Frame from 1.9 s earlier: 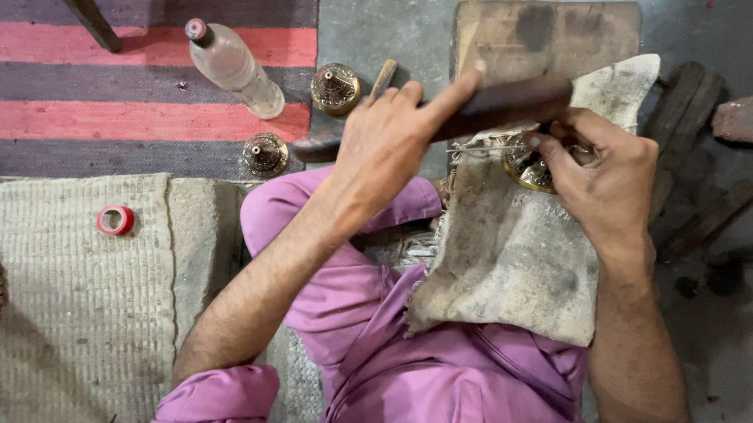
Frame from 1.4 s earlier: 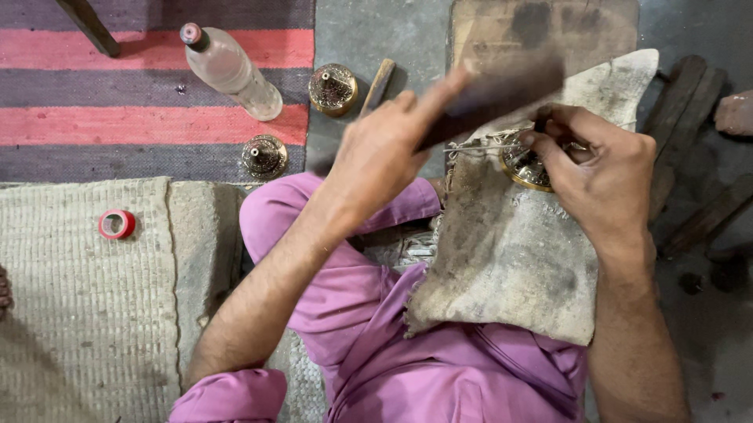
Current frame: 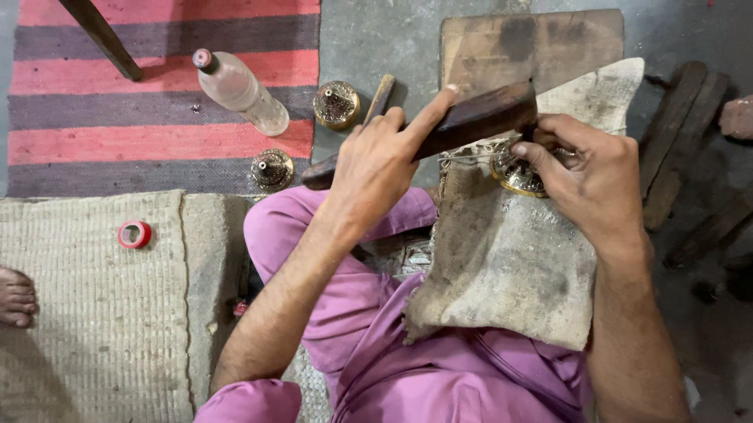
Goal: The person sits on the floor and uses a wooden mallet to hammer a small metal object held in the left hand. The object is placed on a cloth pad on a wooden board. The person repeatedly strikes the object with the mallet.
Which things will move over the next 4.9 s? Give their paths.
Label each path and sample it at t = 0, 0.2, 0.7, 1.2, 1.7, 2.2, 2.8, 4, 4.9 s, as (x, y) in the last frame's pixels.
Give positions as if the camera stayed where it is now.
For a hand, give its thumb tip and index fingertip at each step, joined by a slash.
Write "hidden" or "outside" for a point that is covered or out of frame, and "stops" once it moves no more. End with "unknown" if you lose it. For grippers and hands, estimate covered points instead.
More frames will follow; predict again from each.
left hand: (401, 146)/(445, 89) (407, 150)/(448, 92) (403, 149)/(444, 89) (418, 155)/(436, 76) (414, 154)/(437, 82) (404, 158)/(436, 95) (414, 155)/(439, 84) (390, 157)/(438, 97) (403, 147)/(454, 86)
right hand: (524, 148)/(526, 127) (521, 149)/(525, 129) (518, 149)/(521, 128) (522, 147)/(522, 122) (516, 150)/(515, 129) stops

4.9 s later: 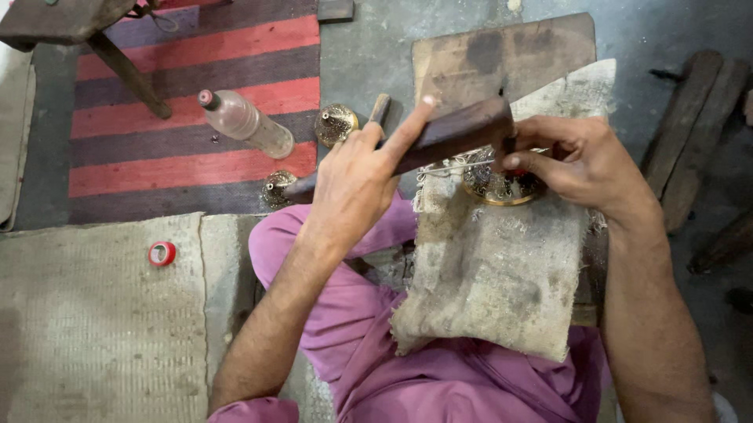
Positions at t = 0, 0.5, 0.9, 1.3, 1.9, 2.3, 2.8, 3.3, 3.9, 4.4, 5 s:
dark wooden mallet: (404, 153) (406, 143) (408, 148) (405, 148) (397, 150) (365, 259) (371, 266) (371, 266) (371, 266) (371, 255) (391, 164)
small metal chisel: (508, 147) (511, 146) (513, 146) (516, 144) (537, 131) (576, 101) (603, 90) (598, 94) (512, 149) (509, 151) (515, 144)
left hand: (390, 162)/(425, 103) (398, 165)/(415, 87) (390, 161)/(429, 97) (384, 157)/(431, 95) (383, 160)/(423, 99) (376, 281)/(391, 230) (542, 199)/(493, 122) (534, 208)/(496, 126) (473, 219)/(447, 154) (395, 270)/(389, 243) (400, 189)/(398, 139)
right hand: (514, 162)/(504, 138) (514, 165)/(503, 148) (516, 164)/(504, 140) (518, 164)/(509, 136) (532, 141)/(526, 137) (584, 97)/(579, 93) (613, 85)/(608, 79) (604, 89)/(605, 84) (501, 161)/(500, 143) (499, 161)/(504, 134) (514, 154)/(516, 135)

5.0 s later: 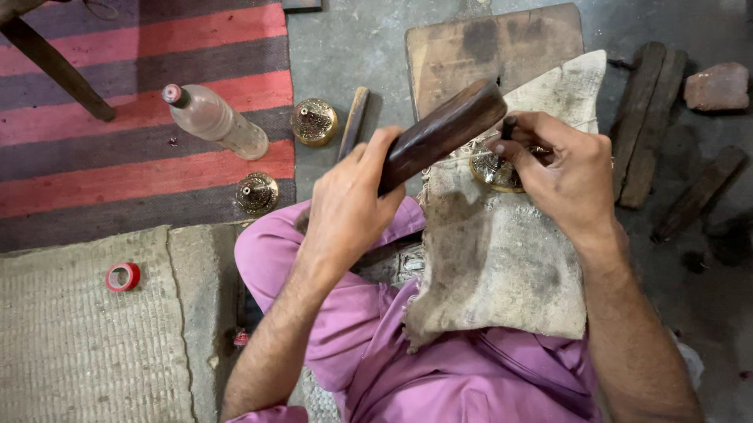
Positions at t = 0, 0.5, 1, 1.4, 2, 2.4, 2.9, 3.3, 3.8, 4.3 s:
dark wooden mallet: (402, 157) (409, 139) (404, 137) (408, 131) (404, 138) (408, 142) stops
left hand: (396, 183)/(394, 132) (392, 160)/(417, 87) (376, 157)/(416, 92) (398, 156)/(410, 72) (379, 155)/(412, 86) (376, 160)/(413, 93) (381, 158)/(415, 90) (381, 161)/(416, 94) (372, 159)/(418, 96) (382, 158)/(417, 88)
right hand: (505, 142)/(506, 123) (497, 145)/(504, 126) (498, 146)/(499, 130) (497, 146)/(502, 126) (498, 145)/(497, 137) stops

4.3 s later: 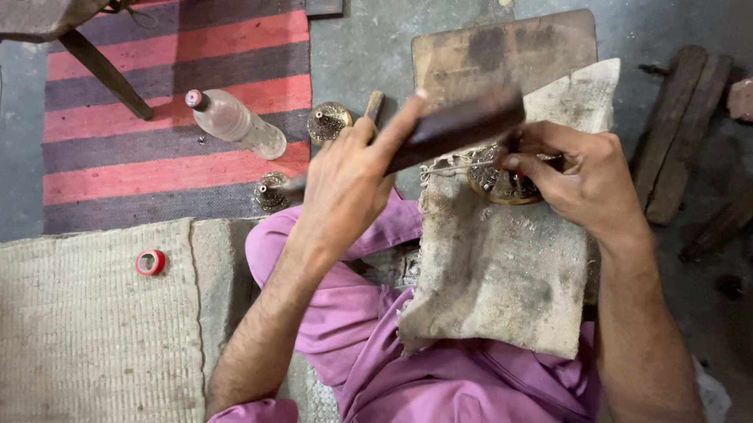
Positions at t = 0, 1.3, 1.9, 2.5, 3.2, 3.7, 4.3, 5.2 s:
dark wooden mallet: (406, 148) (411, 154) (413, 147) (412, 151) (418, 151) (409, 151) (370, 264) (368, 270)
small metal chisel: (513, 147) (510, 149) (513, 149) (513, 149) (514, 148) (517, 144) (597, 95) (638, 71)
engraved brass cone: (507, 175) (507, 175) (507, 175) (507, 175) (507, 175) (507, 175) (507, 175) (516, 161)
left hand: (387, 163)/(418, 96) (387, 167)/(421, 104) (394, 164)/(416, 93) (379, 162)/(421, 104) (396, 160)/(428, 100) (383, 165)/(425, 101) (386, 284)/(389, 231) (520, 191)/(528, 118)
right hand: (517, 157)/(507, 144) (511, 162)/(507, 148) (515, 161)/(507, 146) (513, 165)/(507, 148) (516, 164)/(510, 144) (519, 162)/(511, 146) (601, 88)/(601, 82) (635, 75)/(640, 72)

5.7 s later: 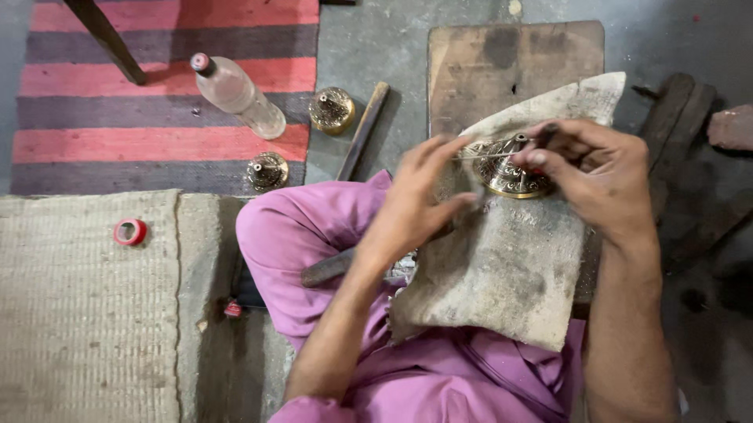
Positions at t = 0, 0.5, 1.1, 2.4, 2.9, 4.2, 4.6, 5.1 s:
dark wooden mallet: (362, 258) (372, 247) (394, 159) (411, 134) (412, 134) (417, 143) (409, 142) (412, 139)
small metal chisel: (540, 146) (519, 145) (521, 142) (515, 144) stops
left hand: (469, 203)/(462, 141) (391, 269)/(385, 232) (407, 182)/(398, 137) (397, 152)/(426, 86) (402, 155)/(424, 93) (400, 159)/(425, 91) (404, 165)/(421, 95) (399, 161)/(420, 95)
right hand: (532, 150)/(531, 128) (509, 154)/(513, 131) (513, 154)/(516, 133) (510, 154)/(515, 132) (512, 154)/(518, 138) (514, 158)/(511, 137) stops

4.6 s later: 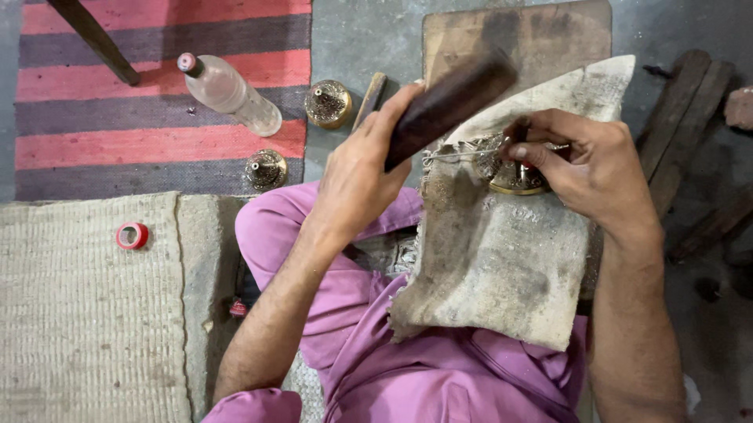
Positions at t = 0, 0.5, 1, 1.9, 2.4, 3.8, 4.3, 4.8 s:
dark wooden mallet: (405, 139) (406, 136) (410, 133) (412, 132) (420, 130) (417, 124) (406, 130) (359, 249)
small metal chisel: (519, 137) (519, 138) (519, 138) (522, 133) (524, 132) (526, 131) (523, 132) (595, 89)
left hand: (403, 160)/(417, 87) (397, 156)/(416, 88) (399, 156)/(421, 85) (397, 148)/(425, 79) (404, 149)/(428, 78) (399, 141)/(438, 70) (387, 135)/(433, 69) (377, 269)/(379, 216)
right hand: (518, 149)/(515, 125) (518, 152)/(512, 127) (517, 154)/(512, 129) (522, 152)/(515, 130) (525, 150)/(517, 134) (523, 148)/(515, 126) (525, 148)/(519, 134) (603, 82)/(600, 75)

